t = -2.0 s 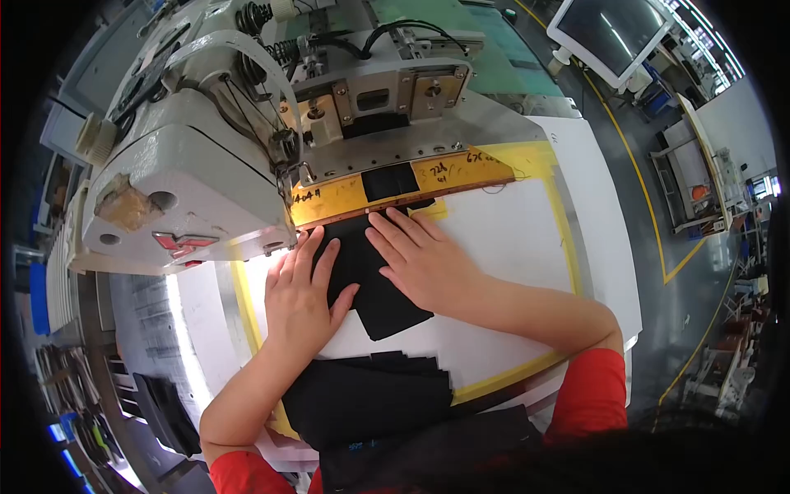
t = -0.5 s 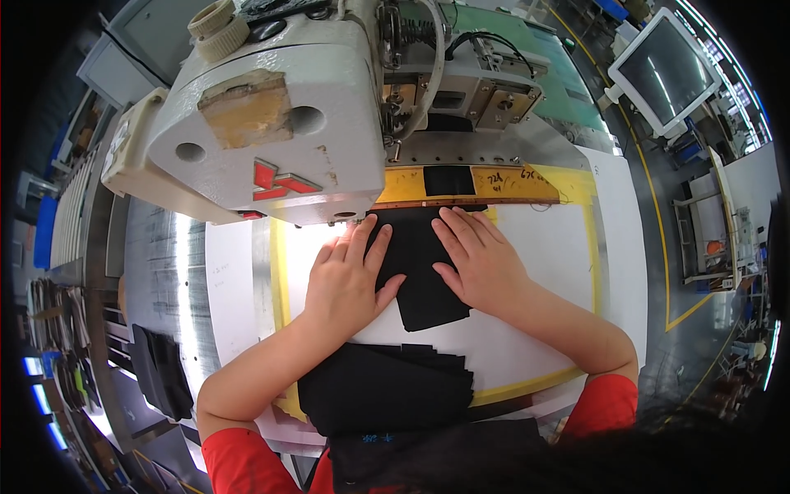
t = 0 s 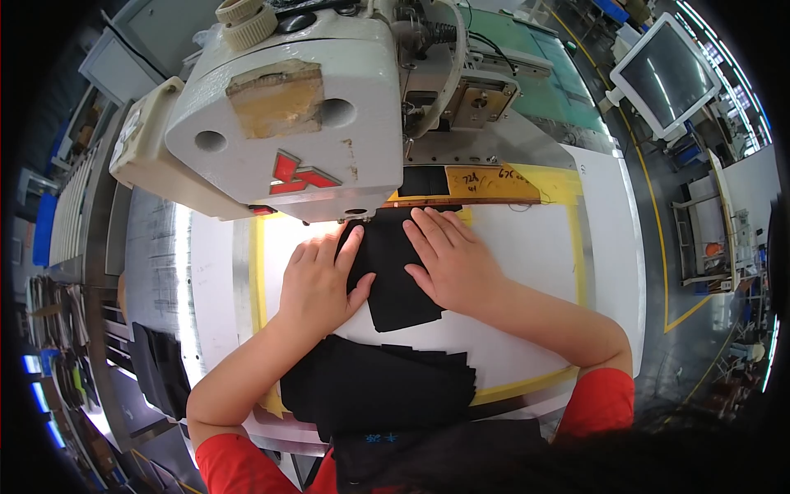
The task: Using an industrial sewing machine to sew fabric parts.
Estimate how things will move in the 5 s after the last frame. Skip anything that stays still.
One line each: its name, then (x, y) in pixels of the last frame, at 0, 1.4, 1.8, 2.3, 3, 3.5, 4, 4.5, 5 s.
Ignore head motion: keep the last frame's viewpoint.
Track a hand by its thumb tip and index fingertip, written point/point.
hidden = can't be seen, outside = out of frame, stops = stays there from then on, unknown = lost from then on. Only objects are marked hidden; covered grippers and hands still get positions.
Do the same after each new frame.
black fabric panel: (390, 269) (386, 262) (386, 264) (388, 262) (386, 262) (388, 262) (389, 264) (391, 263) (402, 258)
left hand: (364, 276)/(359, 226) (444, 260)/(436, 231) (446, 268)/(441, 228) (444, 268)/(442, 223) unknown
right hand: (411, 268)/(410, 222) (458, 232)/(468, 235) (447, 216)/(465, 224) (461, 234)/(454, 212) (460, 252)/(452, 220) (461, 252)/(454, 221) (458, 253)/(452, 225) (460, 278)/(452, 262) (424, 304)/(407, 278)

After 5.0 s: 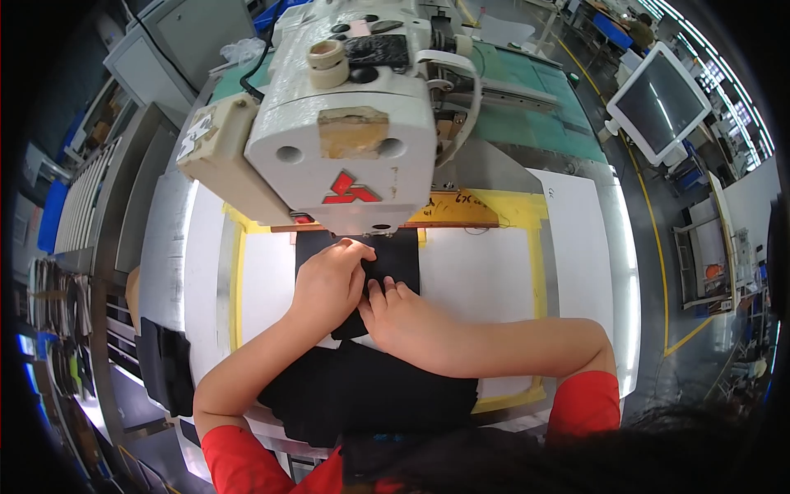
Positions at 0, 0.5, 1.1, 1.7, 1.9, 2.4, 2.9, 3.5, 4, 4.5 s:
black fabric panel: (368, 274) (367, 263) (322, 309) (314, 307) (321, 306) (646, 346) (559, 415) hidden hidden hidden
small black fabric piece: hidden hidden hidden hidden hidden hidden hidden hidden (151, 337) (189, 289)
left hand: (356, 263)/(365, 255) (328, 288)/(336, 279) (352, 315)/(378, 286) (321, 292)/(355, 260) (335, 295)/(369, 271) (340, 285)/(363, 272) (321, 299)/(345, 288) (196, 319)/(193, 308) (141, 329)/(143, 332) (200, 328)/(197, 323)
right hand: (387, 317)/(372, 293) (385, 314)/(369, 288) (370, 380)/(347, 370) (370, 383)/(347, 369) (378, 376)/(355, 365) (699, 348)/(706, 342) (564, 411)/(568, 402) (449, 294)/(447, 288) (368, 279)/(362, 278) (366, 284)/(361, 280)

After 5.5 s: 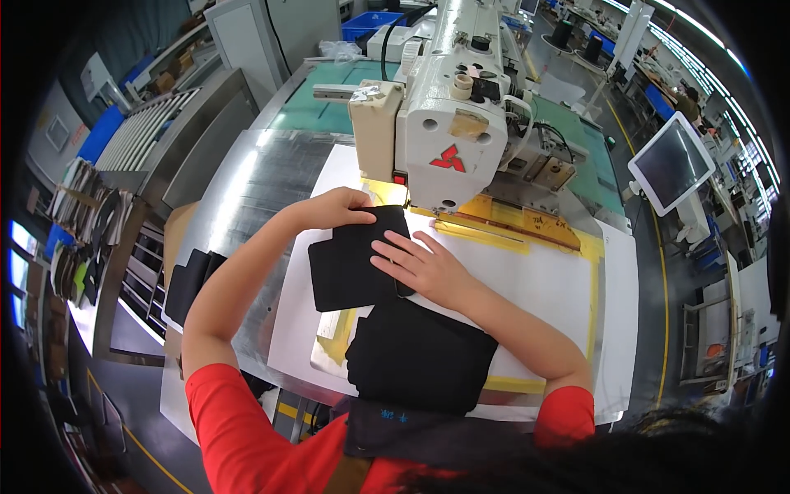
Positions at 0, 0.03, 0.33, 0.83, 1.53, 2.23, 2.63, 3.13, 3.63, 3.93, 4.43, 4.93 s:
small black fabric piece: (355, 259) (353, 260) (354, 247) (475, 240) (479, 237) (490, 235) (489, 233) stops
left hand: (373, 226)/(365, 223) (370, 223)/(361, 222) (373, 209)/(365, 200) (449, 282)/(461, 264) (463, 280)/(471, 239) (467, 281)/(476, 240) (470, 279)/(475, 239) (464, 279)/(468, 240) stops
right hand: (409, 270)/(389, 257) (398, 266)/(378, 255) (399, 256)/(388, 244) (507, 263)/(504, 239) (476, 275)/(493, 236) (495, 282)/(510, 247) (500, 279)/(509, 248) (503, 281)/(513, 250) (498, 283)/(511, 252) stops

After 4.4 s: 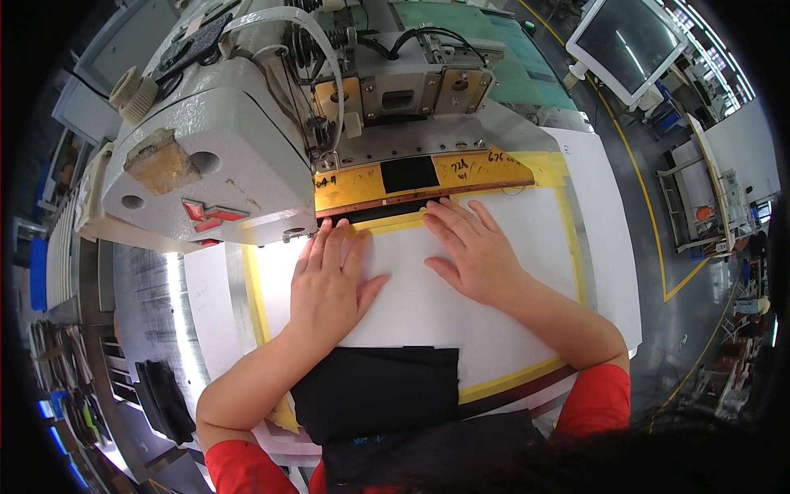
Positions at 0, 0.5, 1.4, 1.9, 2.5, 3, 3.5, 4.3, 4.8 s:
small black fabric piece: (389, 210) (388, 209) (408, 178) stops
black fabric panel: hidden hidden (384, 387) (382, 388) (400, 274) (402, 271) (388, 274) stops
left hand: (378, 277)/(362, 231) (384, 278)/(366, 230) (366, 365)/(363, 340) (358, 355)/(358, 347) (365, 272)/(359, 248) (371, 279)/(359, 235) (365, 279)/(356, 233) (371, 280)/(355, 233) (375, 283)/(354, 235)
right hand: (432, 261)/(431, 219) (432, 260)/(432, 214) (441, 247)/(436, 219) (423, 294)/(411, 272) (387, 219)/(391, 206) (387, 209)/(393, 194) (407, 258)/(402, 223) (403, 263)/(392, 220) (411, 259)/(401, 218)

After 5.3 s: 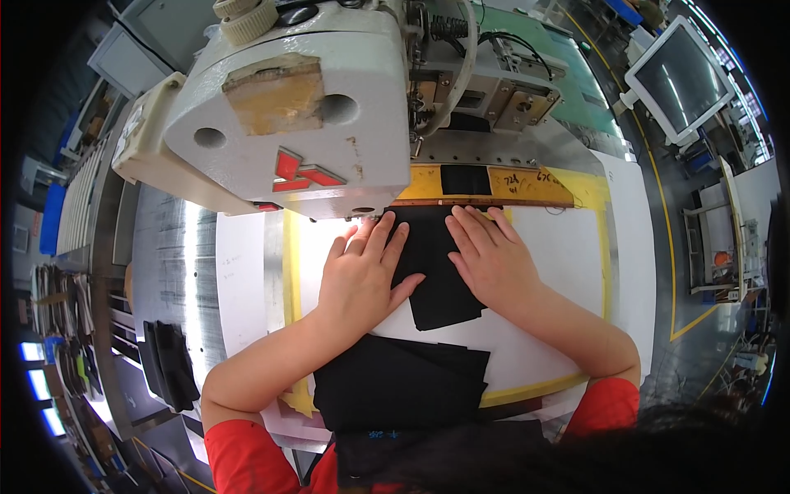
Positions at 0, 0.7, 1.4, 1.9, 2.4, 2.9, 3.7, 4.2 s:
left hand: (413, 275)/(404, 226) (408, 273)/(402, 224) (403, 269)/(394, 225) (409, 261)/(399, 225) (477, 267)/(477, 228) (483, 278)/(475, 231) stops
right hand: (454, 256)/(453, 218) (454, 254)/(450, 218) (455, 269)/(453, 228) (509, 249)/(494, 229) (500, 240)/(488, 221) (496, 242)/(484, 219) (502, 249)/(494, 227) (502, 247)/(494, 228)

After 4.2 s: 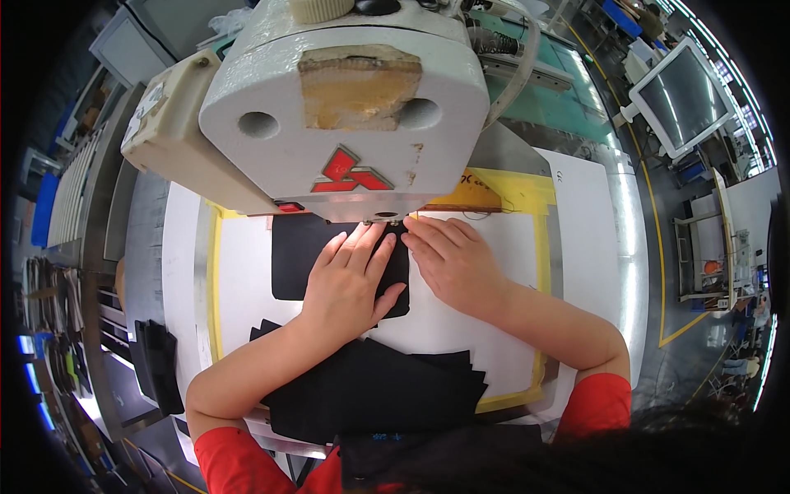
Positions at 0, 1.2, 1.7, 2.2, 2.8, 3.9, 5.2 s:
black fabric panel: (333, 267) (346, 266) (351, 259) (347, 334) (347, 373) (319, 388) (306, 386)
left hand: (395, 285)/(387, 238) (329, 274)/(345, 255) (322, 293)/(334, 279) (375, 305)/(416, 298) (355, 323)/(371, 302) (336, 330)/(342, 303) (324, 324)/(330, 302)
right hand: (422, 254)/(409, 235) (390, 299)/(373, 276) (410, 278)/(395, 262) (410, 398)/(405, 396) (391, 355)/(390, 314) (365, 348)/(370, 336) (349, 336)/(355, 329)

